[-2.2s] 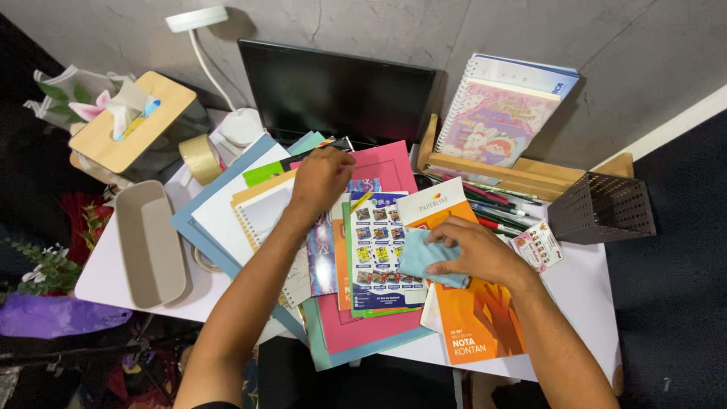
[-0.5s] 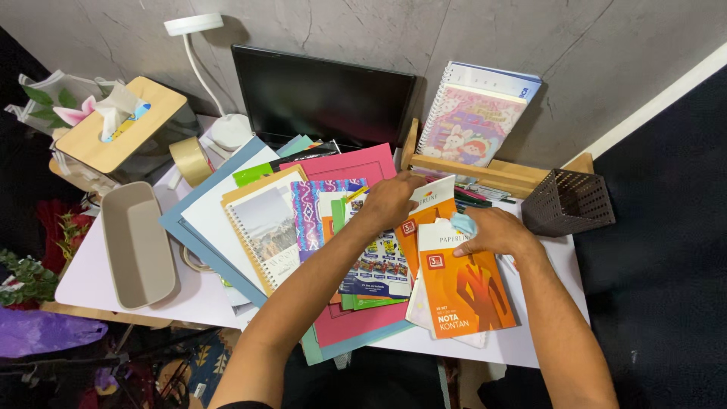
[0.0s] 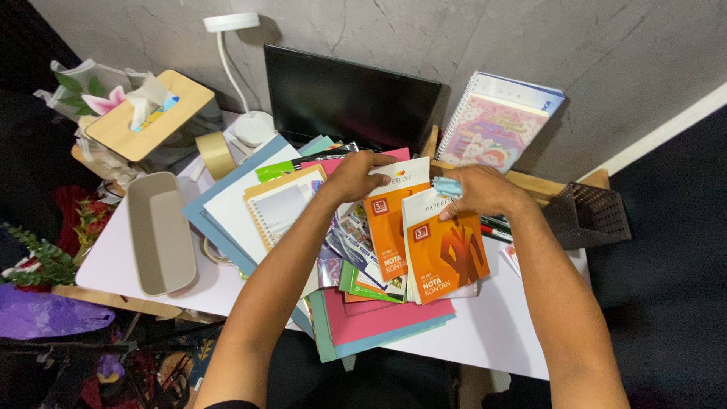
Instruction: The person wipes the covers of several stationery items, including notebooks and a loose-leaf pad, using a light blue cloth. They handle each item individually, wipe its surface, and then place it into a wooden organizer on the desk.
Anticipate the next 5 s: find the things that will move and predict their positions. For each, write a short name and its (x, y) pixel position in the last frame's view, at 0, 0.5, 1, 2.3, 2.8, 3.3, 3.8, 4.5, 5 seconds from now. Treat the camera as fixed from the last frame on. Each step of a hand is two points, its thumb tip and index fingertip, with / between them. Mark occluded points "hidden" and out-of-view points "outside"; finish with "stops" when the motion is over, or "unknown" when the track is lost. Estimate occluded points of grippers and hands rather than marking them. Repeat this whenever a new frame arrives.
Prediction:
light blue cloth: (448, 187) (347, 142) (354, 154) (351, 217) (328, 204) (337, 236) (326, 197) (328, 187) (356, 168)
orange Paperline receipt pad: (445, 242) (346, 200) (330, 200) (329, 197) (335, 196) (339, 198) (341, 198) (342, 194) (337, 198)
orange Paperline receipt pad: (393, 218) (304, 218) (299, 224) (306, 229) stops
purple floral notebook: (445, 284) (368, 252) (355, 247) hidden hidden hidden hidden hidden hidden
blue and white product flyer: (357, 241) (404, 194) stops
green booklet: (369, 284) (359, 276) (317, 246) stops
left hand: (389, 181)/(395, 160) (296, 154)/(300, 147) (318, 158)/(309, 151) (309, 158)/(314, 155) stops
right hand: (444, 222)/(448, 193) (344, 176)/(354, 144) (354, 168)/(350, 136) (363, 250)/(352, 215) (334, 242)/(322, 205) (349, 273)/(335, 236) (332, 229)/(321, 195) (330, 218)/(322, 183) (361, 194)/(357, 165)

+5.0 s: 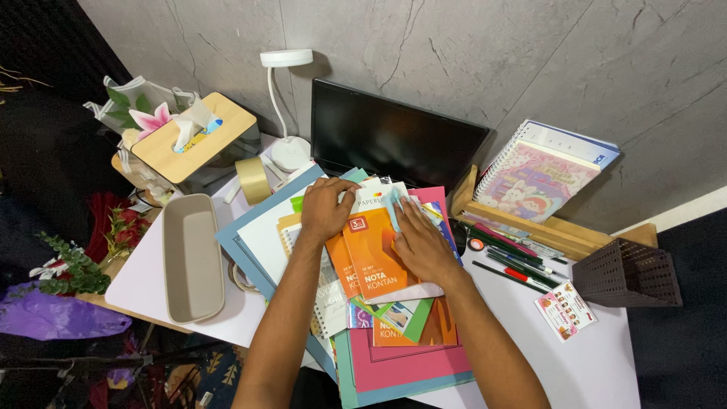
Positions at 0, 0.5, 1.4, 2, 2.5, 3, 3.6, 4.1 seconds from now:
light blue cloth: (396, 207) (389, 257) (399, 228) (386, 259) (365, 226) (397, 220) (379, 261) (365, 217)
right hand: (399, 234)/(397, 204) (393, 296)/(386, 256) (405, 258)/(402, 224) (388, 298)/(381, 259) (364, 259)/(361, 222) (397, 251)/(399, 218) (381, 299)/(374, 260) (369, 249)/(364, 215)

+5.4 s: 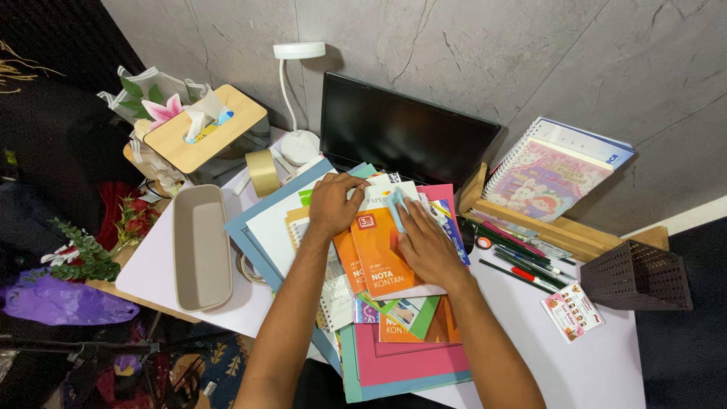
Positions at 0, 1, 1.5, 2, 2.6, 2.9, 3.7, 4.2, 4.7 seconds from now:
light blue cloth: (399, 208) (445, 249) (486, 280) (493, 301) stops
orange Paperline receipt pad: (390, 240) (395, 240) (407, 229) (492, 230) (564, 187) (550, 190) (542, 190) (545, 187) (535, 193)
left hand: (363, 188)/(365, 185) (374, 195)/(365, 185) (397, 181)/(390, 170) (508, 189)/(503, 175) (528, 171)/(516, 161) (518, 171)/(505, 168) (506, 172)/(499, 163) (503, 181)/(505, 159) (493, 197)/(497, 179)
right hand: (402, 234)/(400, 205) (455, 276)/(453, 250) (496, 293)/(503, 261) (509, 247)/(497, 247) (595, 216)/(603, 224) (586, 216)/(595, 220) (565, 213)/(569, 216) (555, 216)/(573, 211) (552, 219)/(561, 217)

